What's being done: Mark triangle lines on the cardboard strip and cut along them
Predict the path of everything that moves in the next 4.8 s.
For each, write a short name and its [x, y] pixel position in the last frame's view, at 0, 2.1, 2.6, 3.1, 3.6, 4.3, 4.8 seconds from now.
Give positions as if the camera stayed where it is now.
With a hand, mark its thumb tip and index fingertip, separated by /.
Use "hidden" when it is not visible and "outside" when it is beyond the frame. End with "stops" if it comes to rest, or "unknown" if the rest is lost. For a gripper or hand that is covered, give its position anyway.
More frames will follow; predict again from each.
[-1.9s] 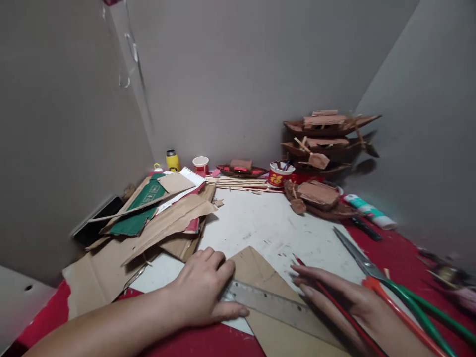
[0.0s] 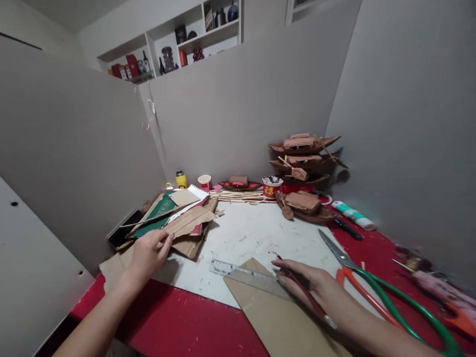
clear plastic ruler: [249, 277] [260, 274] [266, 244] [279, 229] stops
red pencil: [305, 292] [316, 282] [328, 261] [347, 253] [348, 254] [355, 256] [353, 253]
white paper with diagram: [192, 200] hidden [184, 197] [195, 210] [203, 255] [205, 257] [198, 259]
right hand: [277, 274]/[269, 266] [285, 265]/[276, 260] [298, 247]/[289, 240] [308, 238]/[306, 231] [308, 240]/[309, 231] [309, 239]/[308, 229] [312, 239]/[309, 230]

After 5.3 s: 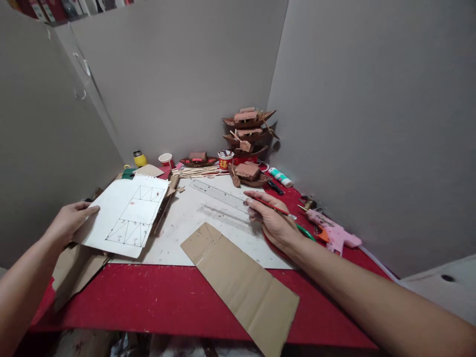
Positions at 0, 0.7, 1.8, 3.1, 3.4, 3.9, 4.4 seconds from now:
clear plastic ruler: [222, 195] [221, 195] [212, 236] [209, 233] stops
red pencil: [271, 206] [271, 206] [245, 239] [244, 236] stops
left hand: [104, 202]/[103, 197] [217, 302]/[210, 257] [209, 262]/[210, 231] [211, 264]/[211, 232] [210, 263]/[210, 230] [211, 264]/[209, 231] [211, 264]/[216, 235]
right hand: [245, 200]/[245, 194] [246, 199]/[246, 194] [230, 230]/[223, 221] stops

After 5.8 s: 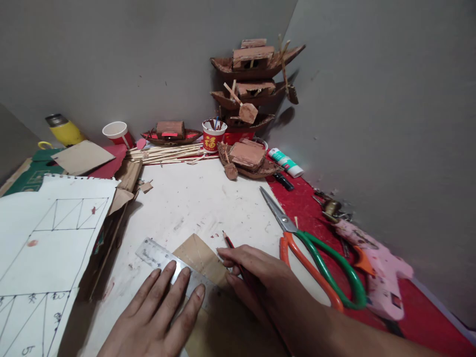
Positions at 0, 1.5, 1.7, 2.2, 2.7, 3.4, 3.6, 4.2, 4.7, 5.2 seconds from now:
clear plastic ruler: [190, 281] [190, 273] [188, 274] [188, 273] [187, 274] [186, 275] [187, 274] [185, 282] [180, 294] [181, 293]
red pencil: [256, 294] [226, 245] [220, 251] [216, 252] [226, 258] [232, 267] [231, 265] [294, 264] [262, 312] [269, 304]
left hand: [192, 346]/[203, 292] [195, 351]/[204, 289] [193, 342]/[204, 290] [194, 337]/[202, 291] [199, 348]/[202, 291] [202, 354]/[202, 289] [201, 354]/[204, 289] outside/[201, 296] [192, 331]/[203, 304] [195, 325]/[205, 302]
right hand: [232, 274]/[223, 279] [189, 250]/[184, 249] [186, 255]/[178, 256] [186, 254]/[179, 260] [193, 264]/[193, 280] [210, 278]/[220, 293] [211, 277]/[219, 292] [227, 267]/[223, 288] [234, 290]/[213, 285] [230, 280]/[212, 273]

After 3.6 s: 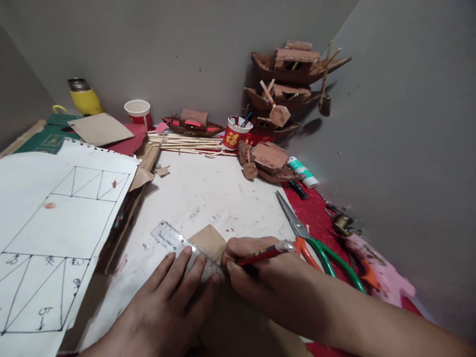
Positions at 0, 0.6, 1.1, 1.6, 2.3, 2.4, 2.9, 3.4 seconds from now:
clear plastic ruler: [197, 261] [198, 268] [195, 278] [195, 277] [187, 279] stops
red pencil: [259, 256] [339, 261] [290, 304] [297, 297] [254, 249] [251, 251] [248, 256] [249, 260]
left hand: [204, 338]/[218, 277] [216, 345]/[215, 283] [202, 315]/[215, 291] [204, 310]/[219, 289] [201, 313]/[217, 279] stops
right hand: [234, 265]/[246, 280] [257, 257]/[249, 276] [256, 281]/[238, 273] [251, 271]/[235, 261] [213, 245]/[208, 249] [212, 245]/[206, 250] [208, 246]/[197, 249] [210, 248]/[197, 248]

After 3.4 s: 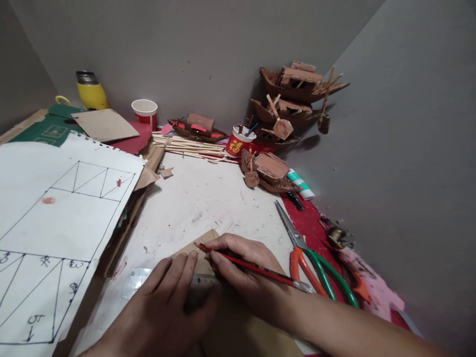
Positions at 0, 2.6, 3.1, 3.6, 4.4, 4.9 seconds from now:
red pencil: [255, 268] hidden [298, 301] stops
left hand: [202, 319]/[218, 287] [193, 304]/[194, 259] unknown

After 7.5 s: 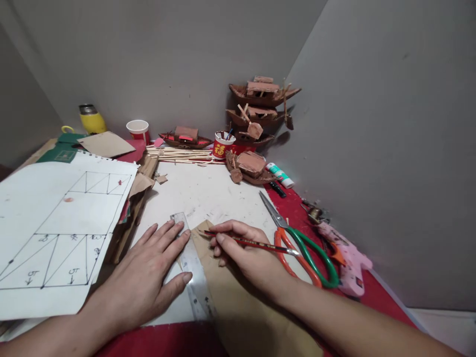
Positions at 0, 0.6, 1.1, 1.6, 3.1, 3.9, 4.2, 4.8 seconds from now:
clear plastic ruler: [192, 266] [197, 278] [197, 283] [196, 282] hidden [197, 284] stops
red pencil: [250, 243] [253, 235] [258, 234] [237, 238] [230, 241] [239, 240] [240, 241] [253, 233]
right hand: [210, 237]/[207, 235] [218, 229]/[214, 230] [228, 224]/[222, 225] [210, 237]/[207, 241] [207, 239]/[199, 244] [216, 254]/[215, 260] [217, 256]/[216, 262] [222, 245]/[225, 251]

